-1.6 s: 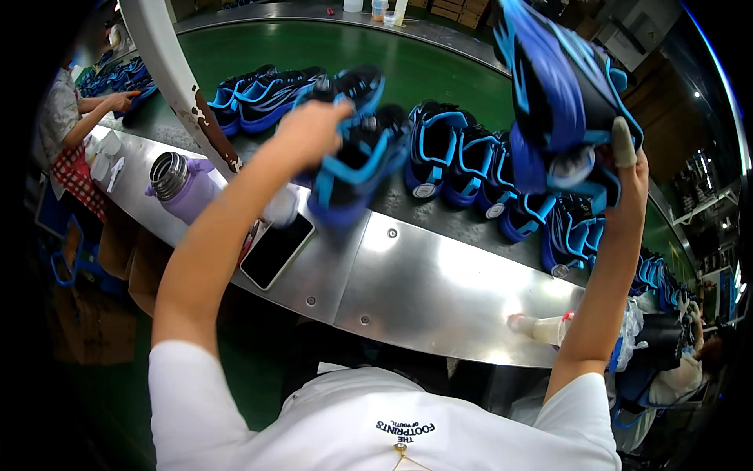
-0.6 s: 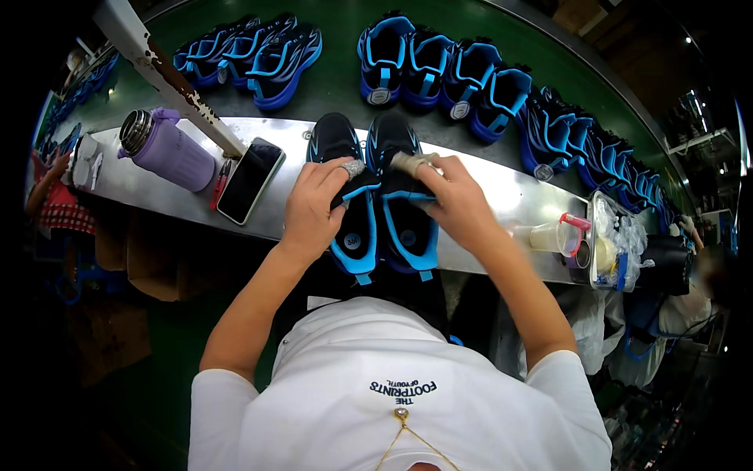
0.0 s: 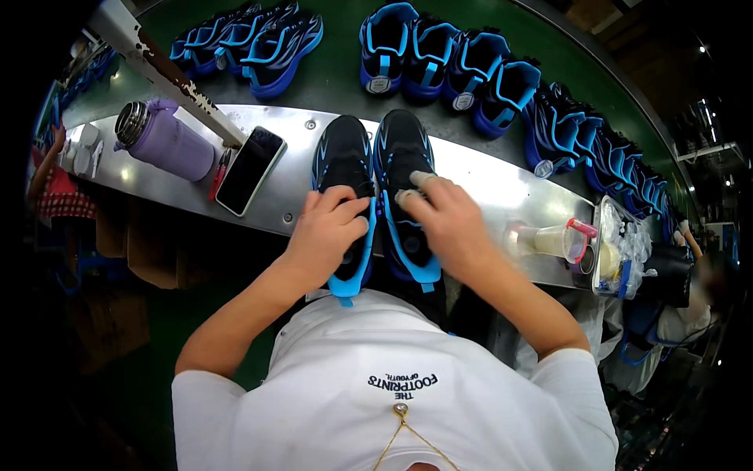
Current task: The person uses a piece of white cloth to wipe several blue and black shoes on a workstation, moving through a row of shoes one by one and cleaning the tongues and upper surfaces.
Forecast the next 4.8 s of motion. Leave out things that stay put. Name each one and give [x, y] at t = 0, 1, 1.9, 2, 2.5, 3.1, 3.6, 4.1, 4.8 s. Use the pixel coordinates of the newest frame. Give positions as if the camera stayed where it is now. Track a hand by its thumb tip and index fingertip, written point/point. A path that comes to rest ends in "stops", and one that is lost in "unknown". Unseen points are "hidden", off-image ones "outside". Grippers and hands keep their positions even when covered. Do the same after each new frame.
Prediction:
black and blue sneaker: [346, 200] [358, 206] [367, 215] [368, 213] [371, 215] [382, 182] [371, 216] [371, 218] [372, 211]
black and blue sneaker: [406, 194] [419, 200] [427, 207] [430, 207] [433, 208] [446, 198] [438, 212] stops
left hand: [344, 231]/[357, 226] [365, 234]/[371, 212] [362, 239]/[382, 207] [364, 237]/[380, 200] [368, 239]/[375, 207] [425, 243]/[436, 231] [378, 236]/[381, 210] [377, 246]/[386, 215] [446, 249]/[453, 237]
right hand: [421, 217]/[405, 196] [432, 215]/[422, 193] [438, 215]/[426, 189] [438, 218]/[426, 192] [434, 221]/[429, 198] [435, 310]/[410, 285] [449, 227]/[432, 196] [441, 224]/[439, 195] [447, 223]/[440, 199]

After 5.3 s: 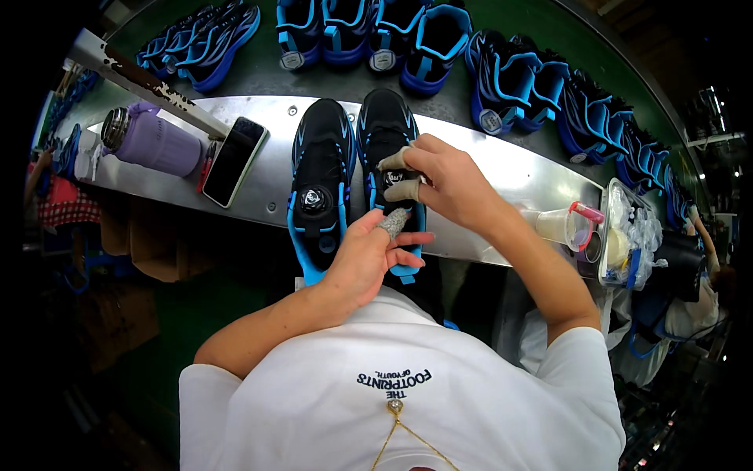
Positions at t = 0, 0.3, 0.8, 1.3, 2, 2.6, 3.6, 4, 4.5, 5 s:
black and blue sneaker: [321, 185] [321, 185] [321, 185] [321, 185] [321, 185] [334, 198] [341, 205] [348, 201] [355, 201] [364, 198]
black and blue sneaker: [391, 179] [392, 179] [398, 180] [402, 184] [408, 188] [401, 193] [412, 204] [441, 234] stops
left hand: [398, 220]/[410, 208] [399, 221]/[413, 211] [390, 228]/[400, 226] [402, 193]/[382, 182] [397, 202]/[402, 171] [341, 230]/[347, 203] [331, 228]/[324, 215] [359, 233]/[367, 234] [356, 253]/[374, 244] [369, 256]/[385, 250]
right hand: [400, 195]/[389, 166] [404, 196]/[385, 166] [399, 220]/[390, 144] [387, 213]/[401, 139] [405, 184]/[404, 140] [424, 162]/[416, 135] [417, 166]/[401, 145] [351, 164]/[330, 144] [362, 235]/[325, 215] [349, 228]/[312, 184]

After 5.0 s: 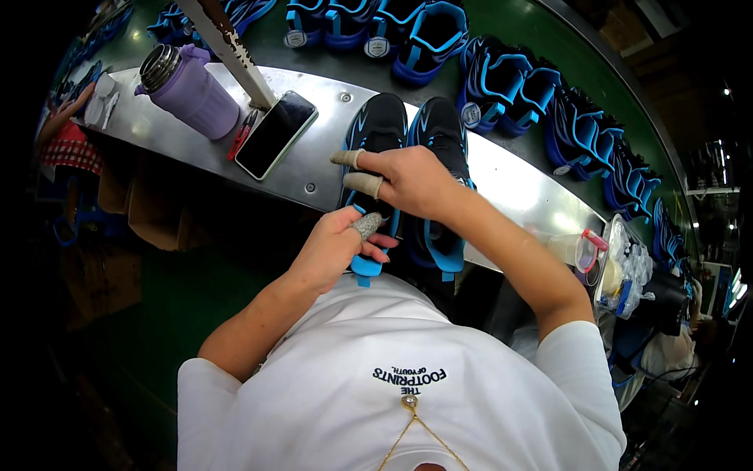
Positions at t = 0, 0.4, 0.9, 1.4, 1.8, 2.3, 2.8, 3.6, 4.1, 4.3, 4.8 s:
black and blue sneaker: [374, 179] [379, 181] [384, 185] [394, 179] [400, 166] [379, 135] [400, 25] stops
black and blue sneaker: [440, 183] [440, 183] [440, 183] [440, 183] [472, 212] [460, 163] [456, 46] stops
black and blue sneaker: [306, 20] [306, 20] [306, 20] [306, 20] [306, 20] [306, 20] [306, 20] outside [417, 144] [400, 174] [406, 182]
black and blue sneaker: [347, 21] [347, 21] [347, 21] [347, 21] [347, 21] [347, 21] [347, 21] [338, 21] [488, 148] [461, 168] [459, 191]
pair of black and blue sneakers: [414, 35] [414, 35] [414, 35] [414, 35] [412, 21] [497, 65] [522, 70] stops
left hand: [371, 225]/[386, 224] [376, 223]/[392, 224] [381, 229]/[394, 236] [418, 273]/[426, 252] [439, 254]/[436, 242] [411, 178]/[415, 177] [400, 109]/[413, 93] [369, 195]/[375, 177] [322, 171]/[331, 153] [348, 181]/[357, 159] [392, 203]/[418, 181]
right hand: [359, 197]/[336, 153] [375, 207]/[342, 179] [389, 217]/[352, 200] [483, 99]/[475, 86] [371, 37]/[394, 22] [511, 87]/[506, 70] [533, 71]/[526, 48] outside/[335, 12] [445, 240]/[453, 203] [433, 262]/[432, 228] [473, 194]/[464, 155]

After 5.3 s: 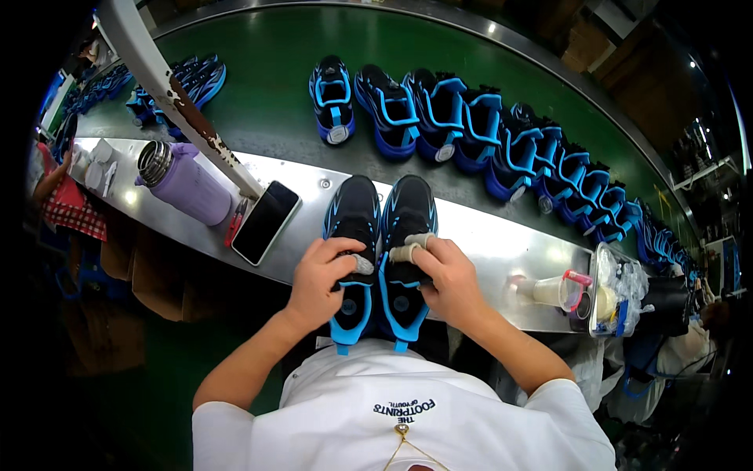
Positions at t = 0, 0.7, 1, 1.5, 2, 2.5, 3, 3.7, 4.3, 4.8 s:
black and blue sneaker: [352, 257] [359, 263] [358, 267] [365, 266] [369, 270] [374, 271] [376, 274] [386, 278] stops
black and blue sneaker: [407, 256] [416, 260] [417, 263] [419, 263] [422, 265] [424, 262] [428, 267] [431, 270] [437, 271] [438, 274]
left hand: [339, 278]/[359, 268] [332, 287]/[355, 279] [316, 286]/[342, 285] [361, 297]/[373, 289] [364, 300]/[374, 290] [382, 294]/[384, 279] [377, 294]/[384, 267] [391, 299]/[388, 266] [386, 309]/[391, 275] [384, 304]/[387, 264]
right hand: [430, 279]/[403, 250] [430, 287]/[419, 258] [432, 287]/[418, 261] [432, 286]/[420, 262] [439, 294]/[423, 263] [430, 289]/[423, 269] [436, 293]/[434, 266] [430, 292]/[407, 249] [436, 292]/[412, 260] [446, 290]/[417, 252]

